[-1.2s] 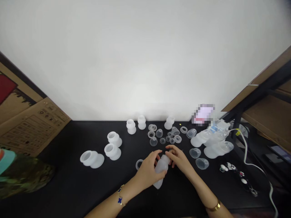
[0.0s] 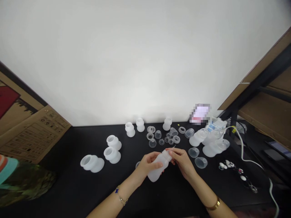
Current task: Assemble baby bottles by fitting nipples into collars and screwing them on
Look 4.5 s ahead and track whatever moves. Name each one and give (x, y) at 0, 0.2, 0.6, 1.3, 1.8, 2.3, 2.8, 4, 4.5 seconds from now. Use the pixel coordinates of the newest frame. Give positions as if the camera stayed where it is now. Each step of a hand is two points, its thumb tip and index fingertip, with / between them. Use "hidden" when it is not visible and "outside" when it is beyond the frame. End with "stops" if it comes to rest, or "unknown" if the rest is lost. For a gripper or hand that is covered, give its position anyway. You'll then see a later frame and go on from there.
frosted baby bottle with collar and nipple: (159, 167) (160, 167) (160, 167) (159, 169) (160, 170) (161, 169) (157, 157) stops
left hand: (164, 164)/(164, 156) (165, 165)/(164, 156) (165, 165)/(164, 157) (164, 165)/(165, 160) (166, 167)/(167, 161) (166, 165)/(167, 158) (158, 153)/(158, 146) (159, 162)/(157, 145) (159, 158)/(157, 145)
right hand: (168, 150)/(164, 152) (168, 150)/(164, 151) (167, 150)/(164, 151) (166, 157)/(164, 154) (165, 157)/(167, 157) (164, 152)/(164, 155) (162, 154)/(160, 147) (161, 156)/(157, 149) (162, 156)/(158, 149)

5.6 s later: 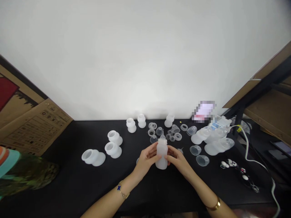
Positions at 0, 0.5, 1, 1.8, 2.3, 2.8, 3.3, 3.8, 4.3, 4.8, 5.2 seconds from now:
frosted baby bottle with collar and nipple: (162, 154) (162, 154) (162, 154) (160, 154) (161, 155) (161, 156) (161, 157) (160, 157) (160, 159) (162, 162) (163, 165)
clear dome bottle cap: (196, 150) (196, 150) (196, 150) (196, 150) (196, 150) (190, 149) (185, 148) (179, 141) (180, 140) (184, 143) (183, 143)
left hand: (162, 155)/(160, 142) (162, 155)/(160, 141) (162, 155)/(160, 141) (163, 156)/(160, 143) (163, 155)/(160, 144) (163, 156)/(160, 145) (163, 156)/(161, 146) (162, 155)/(160, 145) (162, 156)/(161, 146) (165, 161)/(164, 150) (165, 163)/(166, 152)
right hand: (163, 156)/(159, 148) (165, 155)/(160, 147) (164, 155)/(160, 147) (161, 157)/(160, 147) (172, 144)/(172, 138) (185, 142)/(188, 137) (185, 149)/(180, 139) (178, 144)/(177, 134) (179, 141)/(180, 135) (188, 136)/(181, 145) (187, 135)/(180, 145)

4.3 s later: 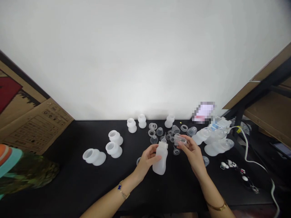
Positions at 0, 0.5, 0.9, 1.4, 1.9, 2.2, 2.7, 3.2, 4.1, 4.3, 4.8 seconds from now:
frosted baby bottle with collar and nipple: (161, 159) (162, 162) (163, 165) (165, 167) (164, 167) (162, 164) (161, 161) stops
clear dome bottle cap: (181, 140) (184, 144) (183, 143) (180, 148) (177, 152) (174, 150) (173, 148) stops
left hand: (162, 156)/(161, 147) (165, 161)/(164, 150) (165, 163)/(166, 152) (167, 167)/(170, 156) (167, 165)/(170, 156) (164, 159)/(167, 153) (162, 156)/(165, 151) stops
right hand: (179, 141)/(180, 136) (188, 136)/(181, 146) (187, 136)/(181, 145) (185, 137)/(181, 150) (179, 142)/(179, 154) (179, 142)/(171, 141) (178, 143)/(173, 139) (176, 145)/(174, 138) stops

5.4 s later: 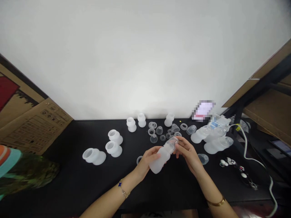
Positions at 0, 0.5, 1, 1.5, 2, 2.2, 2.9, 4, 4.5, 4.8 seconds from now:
left hand: (162, 154)/(165, 149) (162, 153)/(165, 149) (162, 155)/(165, 149) (164, 157)/(165, 148) (164, 157)/(165, 148) (163, 157)/(165, 148) (164, 157)/(165, 148) (165, 161)/(163, 139) (167, 163)/(163, 140) (167, 164)/(163, 141)
right hand: (175, 144)/(174, 138) (175, 144)/(174, 138) (175, 145)/(173, 138) (175, 145)/(174, 138) (175, 145)/(174, 138) (176, 145)/(174, 138) (175, 145)/(174, 137) (164, 166)/(169, 134) (164, 167)/(167, 136) (164, 167)/(167, 136)

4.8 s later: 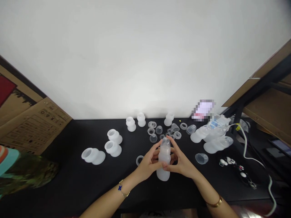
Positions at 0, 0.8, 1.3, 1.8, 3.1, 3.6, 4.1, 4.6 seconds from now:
left hand: (167, 164)/(163, 140) (166, 163)/(163, 143) (165, 161)/(160, 138) (166, 162)/(164, 145) (165, 159)/(158, 136) (165, 160)/(157, 139) (164, 159)/(158, 142) (165, 160)/(159, 144)
right hand: (164, 166)/(167, 136) (163, 166)/(167, 135) (160, 165)/(164, 137) (160, 166)/(163, 143) (160, 162)/(165, 138) (160, 164)/(165, 143) (160, 162)/(164, 143) (160, 163)/(166, 139)

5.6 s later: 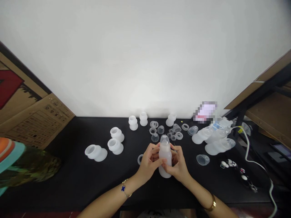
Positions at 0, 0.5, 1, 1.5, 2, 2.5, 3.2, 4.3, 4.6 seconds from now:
left hand: (167, 160)/(158, 154) (167, 160)/(157, 155) (164, 153)/(159, 148) (161, 151)/(160, 142) stops
right hand: (162, 162)/(169, 149) (163, 162)/(170, 149) (164, 158)/(168, 144) (170, 152)/(168, 141) stops

